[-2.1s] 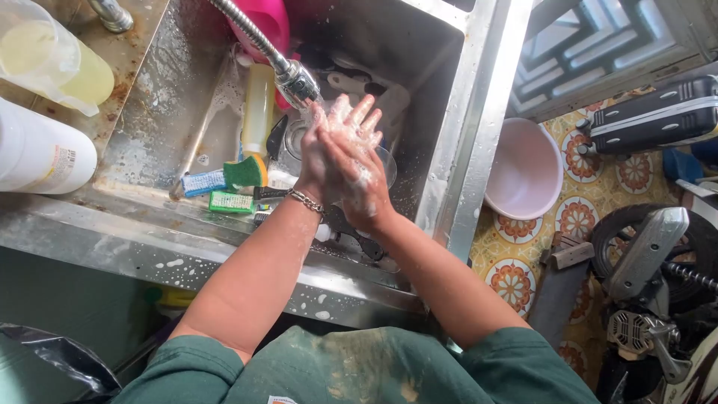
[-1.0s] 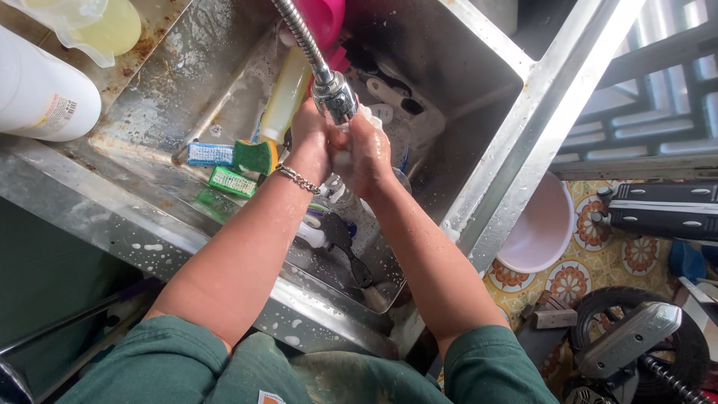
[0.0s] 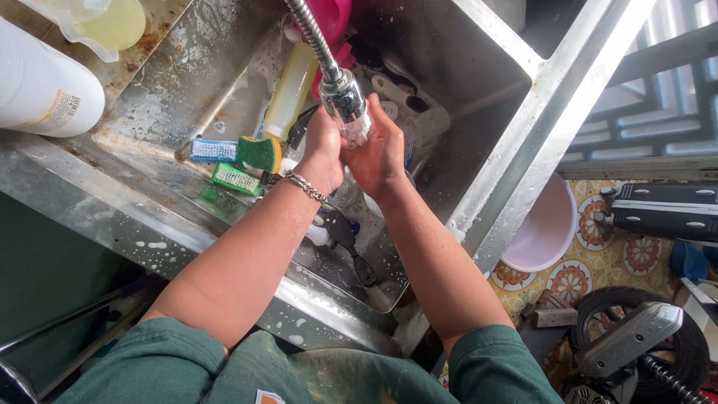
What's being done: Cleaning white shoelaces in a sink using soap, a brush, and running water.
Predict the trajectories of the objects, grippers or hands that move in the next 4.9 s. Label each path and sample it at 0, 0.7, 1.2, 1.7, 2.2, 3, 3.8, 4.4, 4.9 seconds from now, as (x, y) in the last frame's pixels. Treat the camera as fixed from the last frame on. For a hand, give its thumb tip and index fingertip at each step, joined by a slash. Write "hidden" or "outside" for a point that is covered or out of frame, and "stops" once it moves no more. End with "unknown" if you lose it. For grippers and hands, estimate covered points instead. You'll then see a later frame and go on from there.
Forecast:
bunch of white shoelaces: (355, 132) (348, 135) (361, 133) (376, 130) (391, 127) hidden (285, 92) (240, 88) (198, 85)
left hand: (333, 101)/(352, 104) (318, 76)/(348, 91) (339, 100)/(364, 109) (335, 92)/(365, 98) (341, 85)/(373, 93) (361, 126)/(381, 112) (265, 54)/(281, 64) (128, 78)/(179, 96) (151, 77)/(176, 80)
right hand: (377, 83)/(350, 112) (362, 98)/(339, 102) (389, 85)/(367, 134) (347, 108)/(340, 110) (449, 112)/(382, 99) (369, 106)/(384, 68) (339, 127)/(322, 126) outside (252, 33)/(244, 31)

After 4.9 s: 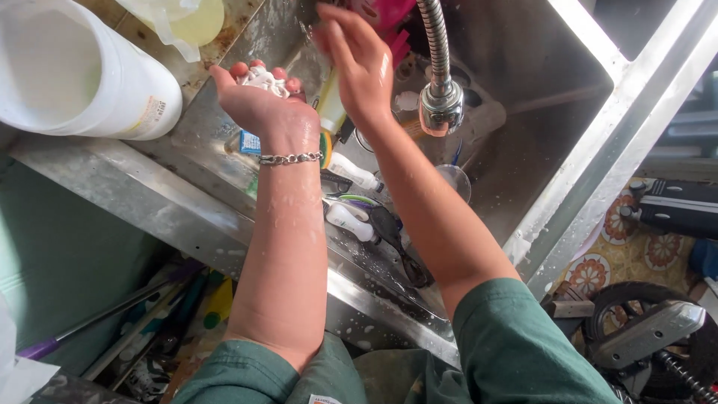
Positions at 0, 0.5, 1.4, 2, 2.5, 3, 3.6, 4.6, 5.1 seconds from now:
bunch of white shoelaces: (264, 82) (303, 82) (456, 172) (467, 180) (470, 178) (464, 157) (476, 183) (379, 116) (350, 95)
small white squeeze bottle with black neck: (353, 172) (344, 162) (543, 166) (547, 170) (546, 166) (539, 135) (549, 177) (410, 128) (370, 141)
left hand: (217, 73)/(243, 76) (283, 59)/(289, 68) (434, 124)/(456, 152) (451, 140)/(468, 157) (453, 137)/(473, 159) (444, 129)/(460, 135) (457, 146)/(472, 169) (357, 77)/(377, 112) (348, 76)/(348, 92)
right hand: (327, 27)/(314, 23) (342, 178)/(357, 162) (583, 138)/(550, 146) (546, 137)/(530, 161) (529, 141)/(534, 157) (601, 135)/(567, 97) (567, 144)/(558, 170) (410, 137)/(415, 127) (360, 200)/(359, 205)

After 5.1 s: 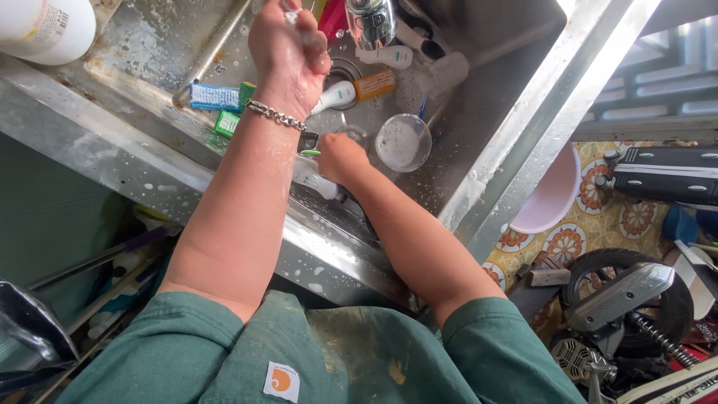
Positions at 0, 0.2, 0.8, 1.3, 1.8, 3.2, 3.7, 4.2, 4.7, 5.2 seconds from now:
bunch of white shoelaces: (294, 20) (307, 18) (300, 18) (304, 96) (349, 124) (373, 171) (355, 181) (377, 168) (363, 178) (376, 189)
white scrub brush with dark bristles: hidden hidden hidden (375, 146) (397, 146) (439, 214) (433, 225) (387, 245) (441, 233) (463, 245)
left hand: outside/(291, 15) outside/(294, 1) outside/(294, 7) (273, 51)/(309, 96) (369, 137)/(353, 104) (370, 151)/(373, 168) (363, 152)/(378, 164) (374, 154)/(378, 177) (368, 154)/(388, 177) (381, 161)/(399, 175)
right hand: (327, 157)/(326, 162) (304, 159)/(305, 161) (293, 165)/(296, 164) (383, 150)/(380, 142) (400, 153)/(399, 143) (407, 189)/(408, 177) (401, 193)/(403, 185) (376, 205)/(380, 197) (407, 199)/(412, 192) (413, 204)/(424, 195)

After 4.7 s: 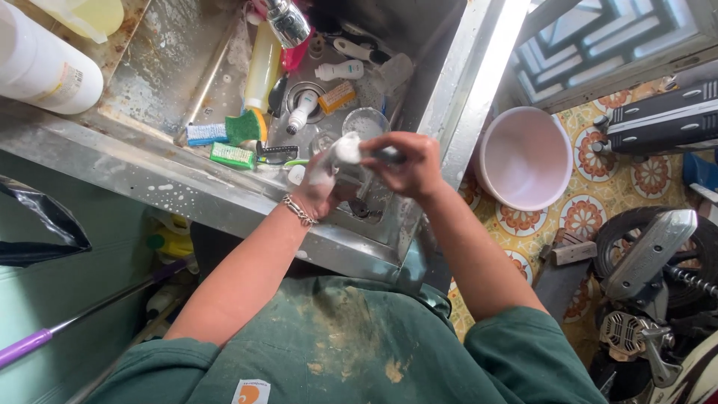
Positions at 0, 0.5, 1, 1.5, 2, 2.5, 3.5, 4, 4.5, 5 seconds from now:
bunch of white shoelaces: (333, 164) (343, 167) (335, 162) (330, 166) (334, 168) (335, 167) (287, 126) (300, 124) (334, 128) (347, 141)
white scrub brush with dark bristles: (359, 150) (369, 148) (353, 164) (339, 177) (360, 153) (362, 146) (371, 88) (368, 107) (364, 129) (340, 152)
left hand: (332, 143)/(355, 159) (340, 142)/(361, 152) (340, 146)/(362, 156) (340, 146)/(361, 159) (347, 152)/(358, 156) (334, 144)/(353, 150) (278, 121)/(290, 126) (324, 118)/(303, 112) (339, 151)/(342, 152) (347, 157)/(347, 153)
right hand: (362, 161)/(363, 154) (364, 161)/(371, 152) (356, 172)/(364, 169) (348, 173)/(356, 172) (361, 163)/(371, 159) (360, 158)/(368, 153) (371, 91)/(379, 85) (363, 147)/(365, 147) (374, 139)/(374, 124) (356, 159)/(356, 146)

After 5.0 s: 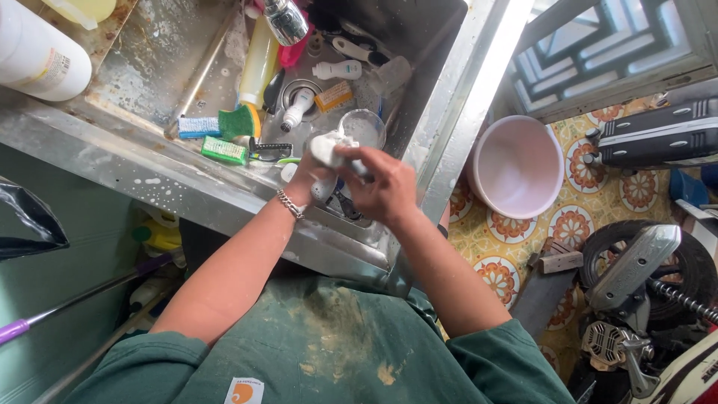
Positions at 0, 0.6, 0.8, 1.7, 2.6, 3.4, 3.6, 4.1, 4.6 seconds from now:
bunch of white shoelaces: (342, 141) (337, 141) (326, 146) (334, 143) (324, 113) (323, 72) (322, 83) (334, 72) (316, 70)
left hand: (341, 158)/(342, 154) (347, 157)/(347, 149) (343, 156)/(342, 153) (341, 173)/(337, 135) (345, 144)/(322, 117) outside (276, 37)/(283, 17) (316, 18)/(300, 46) (270, 49)/(289, 63)
right hand: (350, 161)/(350, 148) (337, 177)/(340, 166) (355, 159)/(357, 149) (341, 164)/(346, 156) (339, 77)/(325, 73) (321, 54)/(307, 45) (321, 59)/(310, 53) (327, 72)/(318, 80) (308, 61)/(314, 67)

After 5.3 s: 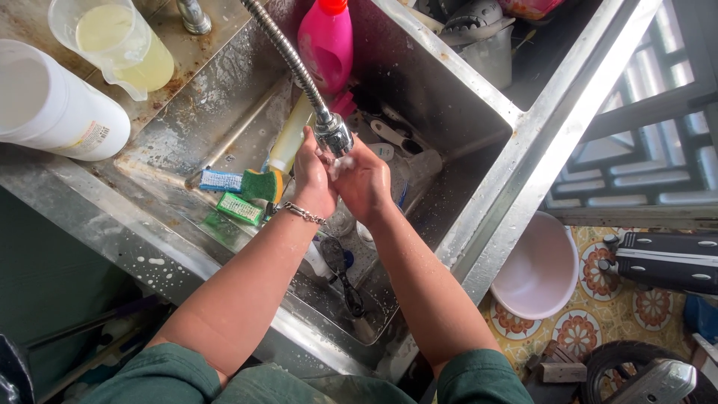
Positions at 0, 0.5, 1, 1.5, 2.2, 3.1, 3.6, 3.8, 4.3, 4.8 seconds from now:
bunch of white shoelaces: (340, 164) (337, 169) (336, 166) (334, 157) (343, 157) (345, 159) (346, 160) (344, 161) (340, 163) (356, 146)
left hand: (306, 131)/(330, 135) (316, 135)/(340, 136) (318, 139)/(341, 138) (319, 144)/(340, 140) (339, 142)/(353, 126) (347, 134)/(356, 127) (339, 148)/(353, 116) (348, 152)/(352, 129) (316, 123)/(354, 124) (351, 152)/(347, 128)
right hand: (349, 145)/(336, 127) (358, 120)/(337, 146) (358, 132)/(341, 140) (346, 151)/(340, 132) (345, 155)/(382, 133) (366, 125)/(349, 137) (376, 121)/(350, 130) (373, 123)/(352, 132) (382, 126)/(358, 129) (375, 131)/(364, 137)

